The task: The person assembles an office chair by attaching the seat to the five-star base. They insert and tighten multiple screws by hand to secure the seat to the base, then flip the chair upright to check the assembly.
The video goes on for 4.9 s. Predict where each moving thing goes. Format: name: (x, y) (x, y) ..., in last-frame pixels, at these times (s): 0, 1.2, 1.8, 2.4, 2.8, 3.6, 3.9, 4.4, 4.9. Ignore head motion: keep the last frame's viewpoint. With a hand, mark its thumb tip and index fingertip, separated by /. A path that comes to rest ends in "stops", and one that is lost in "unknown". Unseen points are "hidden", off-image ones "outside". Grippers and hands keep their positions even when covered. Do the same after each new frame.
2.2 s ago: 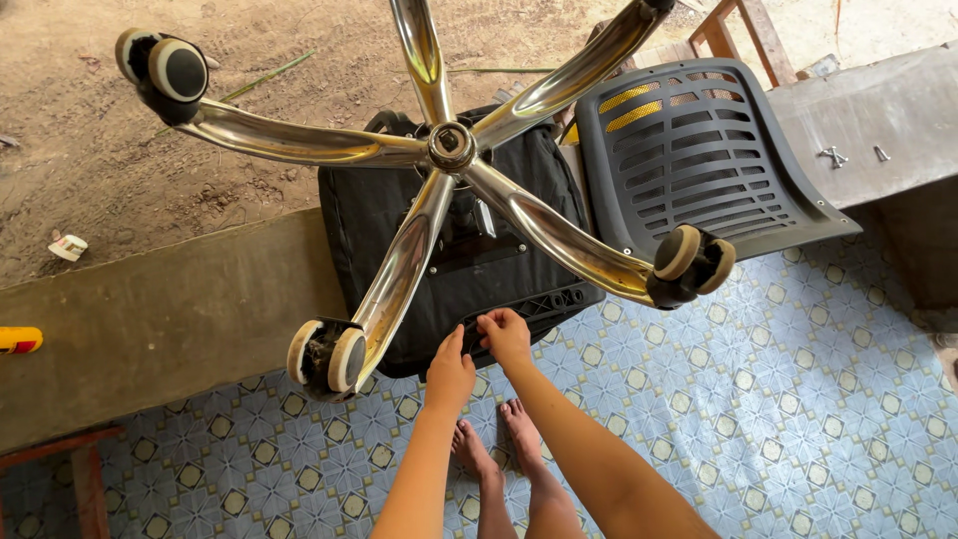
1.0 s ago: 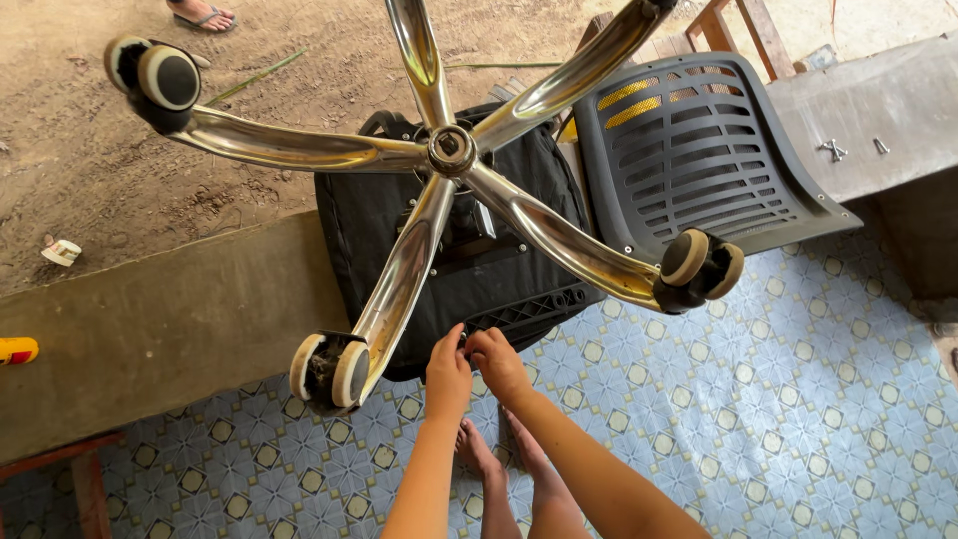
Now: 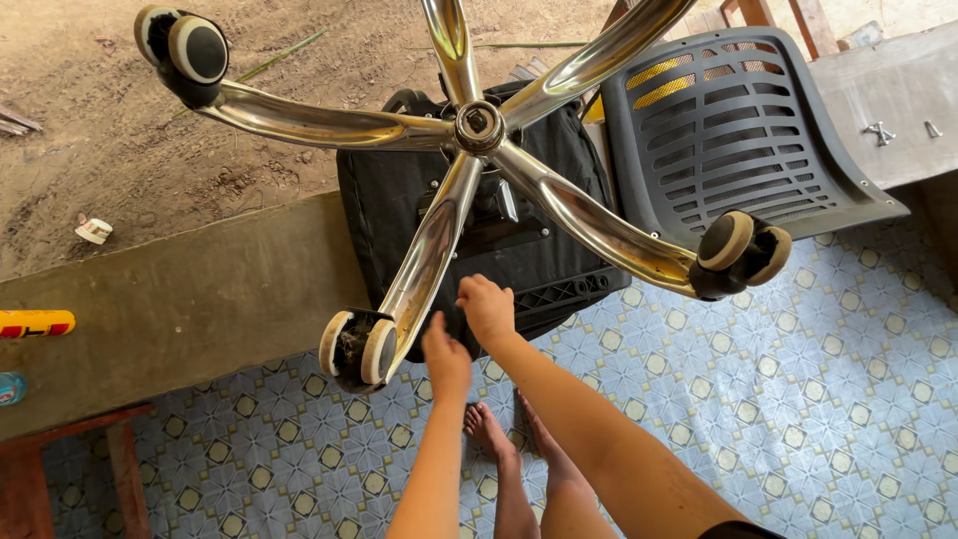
small dark hex key: hidden (489, 321) hidden hidden hidden hidden hidden (491, 338) (484, 346)
left hand: (455, 341)/(440, 312) (485, 331)/(483, 325) (454, 338)/(451, 325) (491, 322)/(490, 320) (495, 328)/(487, 318) (457, 337)/(455, 320) (470, 348)/(471, 331) (483, 345)/(483, 318) (473, 352)/(474, 333)
right hand: (458, 300)/(465, 298) (492, 308)/(498, 306) (469, 339)/(469, 339) (503, 340)/(505, 338) (507, 310)/(506, 312) (456, 341)/(457, 338) (472, 350)/(471, 344) (498, 332)/(500, 337) (461, 316)/(463, 308)

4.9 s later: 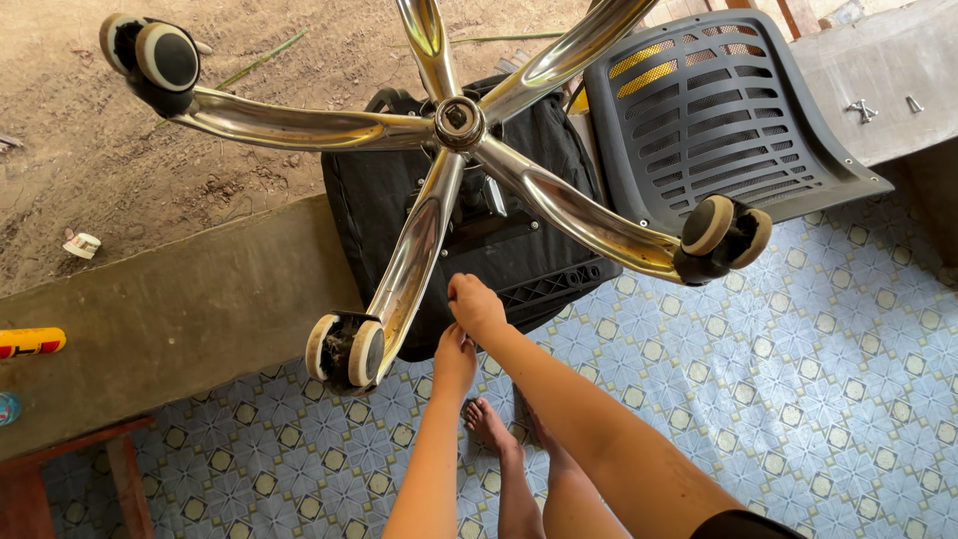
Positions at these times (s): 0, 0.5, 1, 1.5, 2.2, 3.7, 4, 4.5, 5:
small dark hex key: (476, 332) (468, 341) (482, 315) (479, 320) (475, 329) (493, 305) (501, 289) (520, 285) (518, 301)
left hand: (465, 339)/(466, 320) (449, 344)/(456, 341) (472, 329)/(471, 306) (465, 330)/(467, 316) (456, 329)/(461, 315) (480, 310)/(469, 299) (474, 294)/(465, 294) (471, 308)/(457, 297) (474, 303)/(464, 305)
right hand: (452, 303)/(453, 295) (468, 338)/(474, 334) (491, 311)/(496, 309) (461, 293)/(464, 289) (473, 339)/(487, 325) (496, 306)/(500, 303) (508, 294)/(512, 291) (528, 292)/(525, 291) (523, 307)/(523, 308)

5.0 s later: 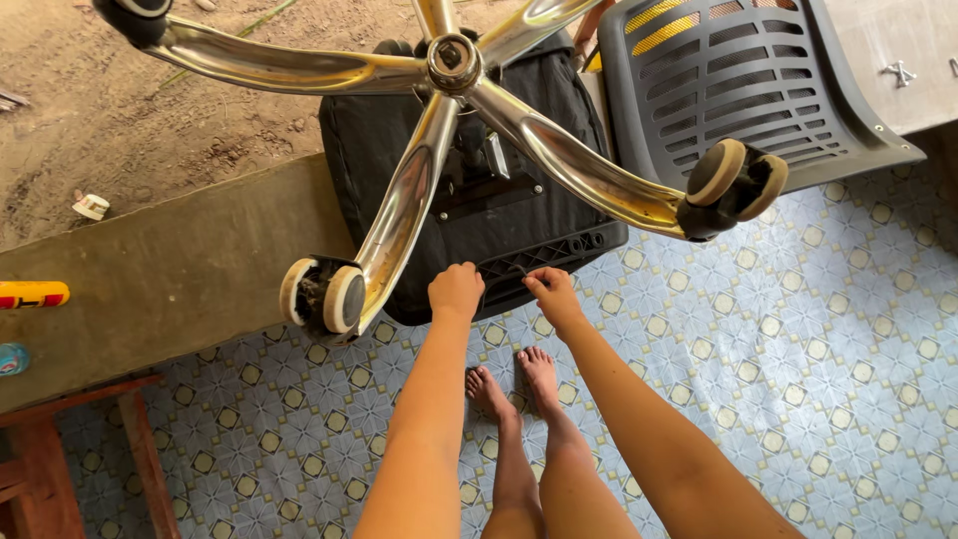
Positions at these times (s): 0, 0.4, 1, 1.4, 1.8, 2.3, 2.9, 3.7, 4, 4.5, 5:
silver screw: (475, 279) (476, 283) hidden hidden hidden (480, 300) (604, 332) (951, 230) outside outside outside
small dark hex key: (524, 274) (522, 271) (516, 277) (516, 277) (518, 275) (505, 313) (655, 353) hidden hidden hidden hidden
left hand: (479, 274)/(469, 276) (475, 286)/(471, 274) (472, 276)/(456, 293) (472, 284)/(463, 281) (458, 275)/(453, 289) (475, 309)/(475, 327) (611, 338)/(599, 350) (947, 236)/(936, 253) outside outside outside
right hand: (529, 280)/(529, 281) (528, 278)/(530, 278) (522, 283)/(524, 285) (522, 282)/(525, 281) (525, 281)/(524, 283) (515, 319)/(504, 317) (649, 361)/(649, 349) outside outside outside outside

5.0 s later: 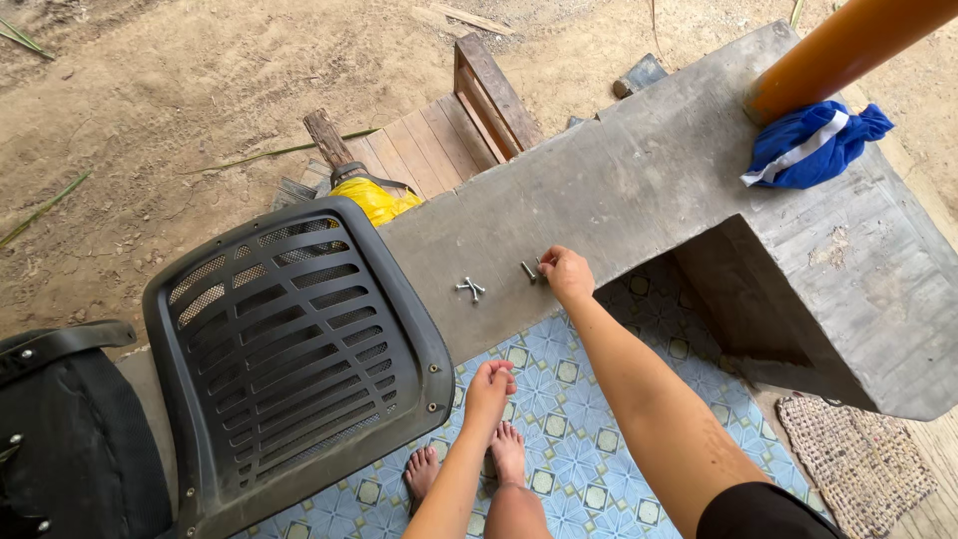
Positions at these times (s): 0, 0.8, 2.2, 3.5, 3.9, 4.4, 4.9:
left hand: (503, 368)/(509, 366) (500, 380)/(507, 375) outside outside outside outside outside
right hand: (542, 267)/(545, 262) (554, 276)/(552, 270) outside (198, 523)/(180, 499) outside outside outside

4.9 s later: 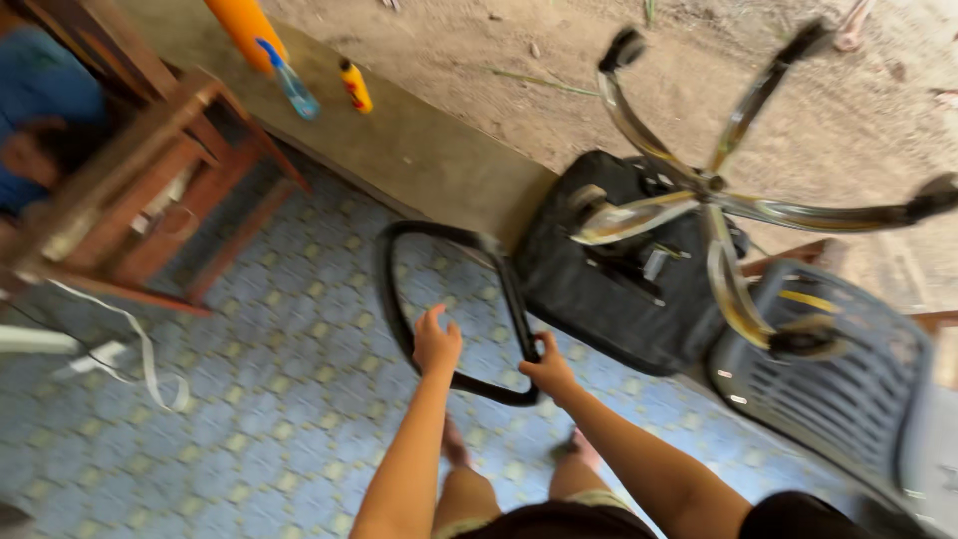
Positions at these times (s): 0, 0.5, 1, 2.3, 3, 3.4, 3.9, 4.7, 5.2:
office chair seat with chrome five-star base: (671, 232) (671, 232) (671, 232) (671, 232) (671, 232) (671, 232) (671, 232) (671, 232) (724, 187)
black loop armrest: (458, 311) (462, 229) (491, 187) (483, 167) (465, 169) stops
left hand: (452, 326)/(441, 310) (407, 276)/(384, 259) (436, 231)/(420, 224) (453, 230)/(445, 223) (576, 274)/(572, 262) (670, 250)/(664, 237) (680, 247)/(667, 236) (617, 323)/(599, 328) (658, 326)/(654, 340)
right hand: (525, 366)/(537, 339) (485, 286)/(515, 273) (501, 243)/(529, 238) (497, 231)/(519, 228) (600, 350)/(604, 347) (721, 405)/(718, 397) (731, 351)/(727, 344) (771, 240)/(760, 233) (876, 171)/(870, 151)

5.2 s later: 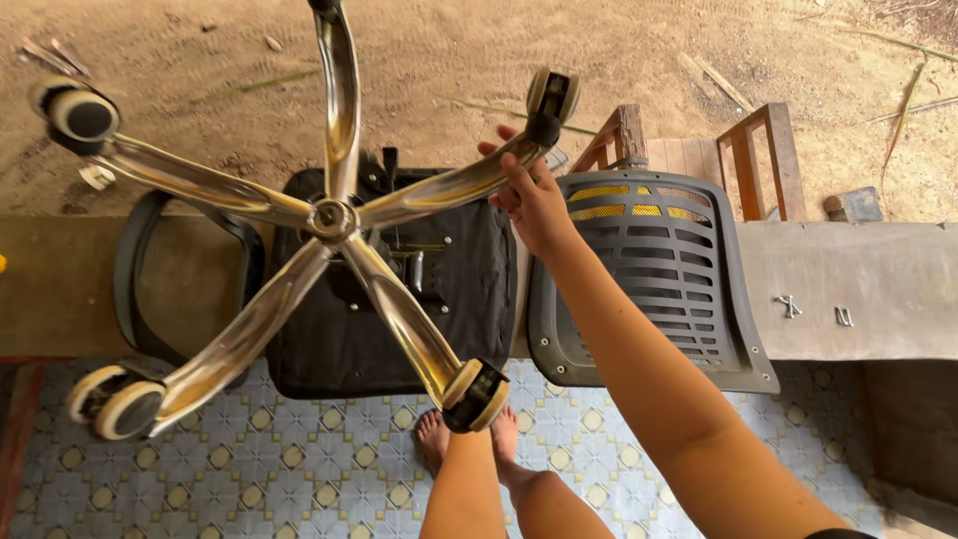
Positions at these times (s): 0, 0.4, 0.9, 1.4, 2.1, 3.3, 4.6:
office chair seat with chrome five-star base: (359, 255) (357, 240) (372, 243) (359, 253) (346, 248) (291, 294) (256, 234)
left hand: (464, 352)/(478, 357) (454, 355)/(468, 357) (400, 384)/(408, 388) (383, 381)/(396, 377) (362, 354)/(385, 354) (228, 258)/(234, 247) (288, 268)/(298, 271)
right hand: (512, 159)/(505, 130) (509, 166)/(505, 139) (499, 231)/(498, 228) (334, 127)/(354, 152) (357, 117)/(355, 128) (307, 160)/(299, 170) (354, 144)/(334, 153)

